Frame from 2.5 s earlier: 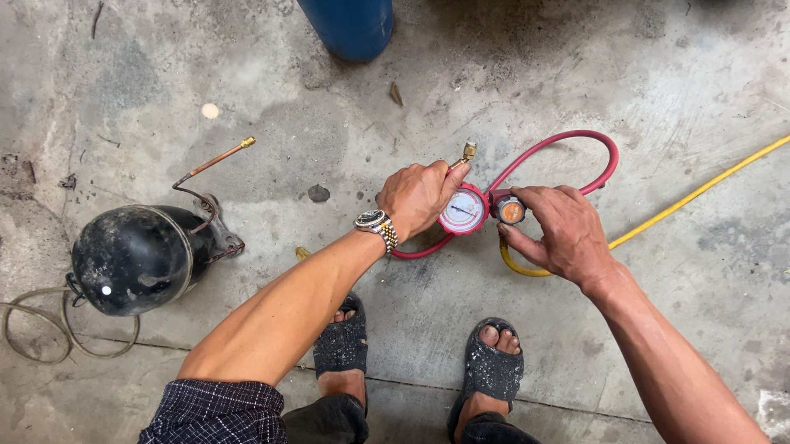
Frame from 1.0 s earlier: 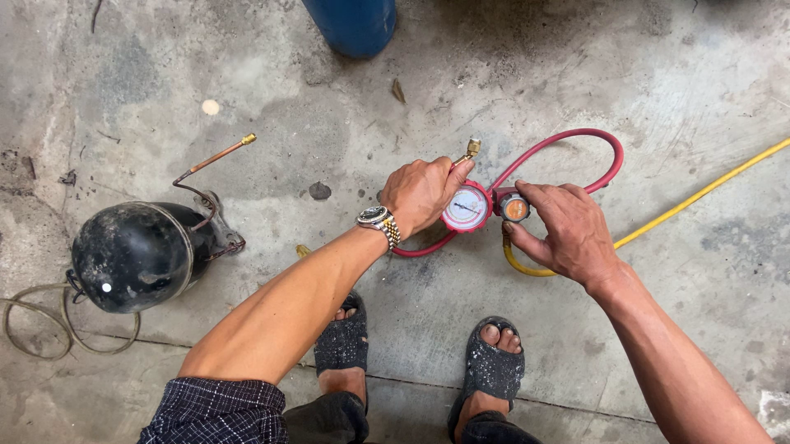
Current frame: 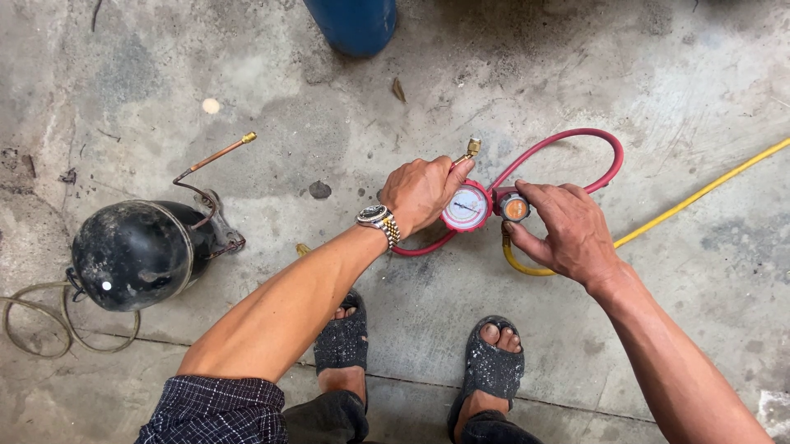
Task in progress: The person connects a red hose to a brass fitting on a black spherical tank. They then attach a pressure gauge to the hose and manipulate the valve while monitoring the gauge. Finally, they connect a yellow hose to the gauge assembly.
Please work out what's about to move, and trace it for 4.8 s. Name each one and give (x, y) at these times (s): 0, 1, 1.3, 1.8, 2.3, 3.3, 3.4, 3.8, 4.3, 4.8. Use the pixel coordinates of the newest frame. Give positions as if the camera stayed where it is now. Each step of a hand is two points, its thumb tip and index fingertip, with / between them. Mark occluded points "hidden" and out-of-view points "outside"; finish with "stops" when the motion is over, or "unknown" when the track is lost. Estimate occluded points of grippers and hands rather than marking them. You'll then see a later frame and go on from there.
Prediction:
right hand: (509, 222)/(517, 184) (510, 224)/(516, 186) (511, 223)/(515, 186) (512, 220)/(517, 184) (519, 219)/(516, 185) (526, 210)/(519, 188) (526, 210)/(519, 187) (529, 207)/(519, 188) stops

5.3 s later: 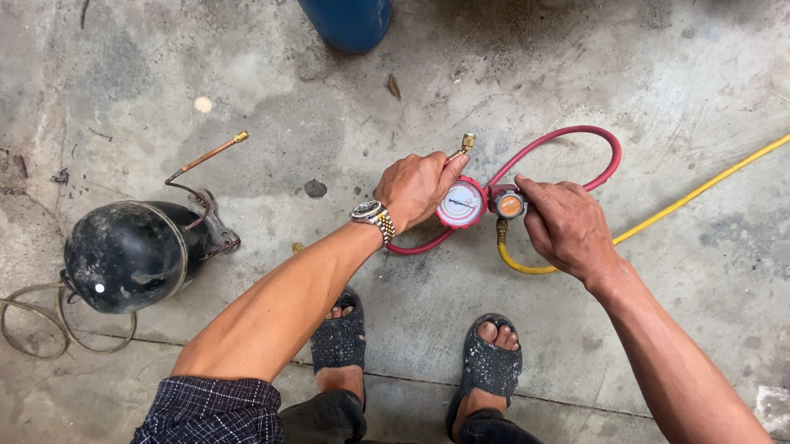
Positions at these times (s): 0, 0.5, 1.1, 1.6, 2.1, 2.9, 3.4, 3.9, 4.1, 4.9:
right hand: (531, 202)/(517, 185) (502, 212)/(525, 185) (508, 212)/(507, 174) (512, 213)/(508, 178) (503, 214)/(521, 181) (506, 214)/(524, 181) (519, 215)/(523, 176) (525, 213)/(512, 179) stops

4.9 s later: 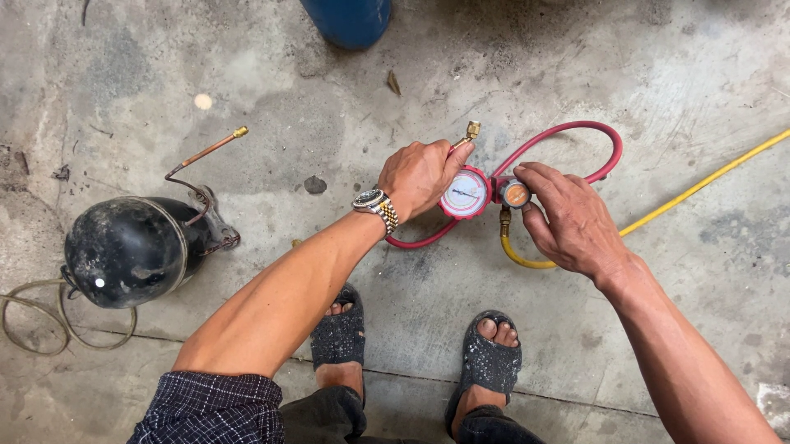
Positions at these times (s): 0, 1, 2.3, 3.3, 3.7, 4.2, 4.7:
red hose with brass fitting: (530, 143) (530, 143) (530, 143) (549, 137) (548, 139) (539, 140) (535, 140)
right hand: (530, 205)/(516, 172) (510, 211)/(504, 176) (503, 212)/(530, 181) (508, 212)/(510, 177) (506, 210)/(510, 177) (505, 216)/(503, 175) (495, 218)/(512, 167)

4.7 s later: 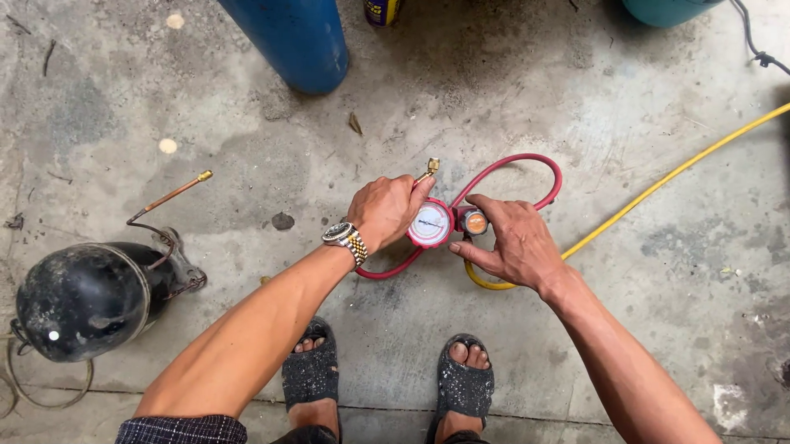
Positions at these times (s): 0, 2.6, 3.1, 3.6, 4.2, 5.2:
red hose with brass fitting: (484, 173) (352, 257) (303, 283) (295, 289) (318, 209) (351, 175)
red pressure gauge with valve: (444, 223) (358, 287) stops
left hand: (430, 179)/(407, 205) (184, 236)/(212, 228) (178, 241)/(188, 239) (182, 242)/(203, 234) (148, 242)/(173, 225) (206, 230)/(231, 226)

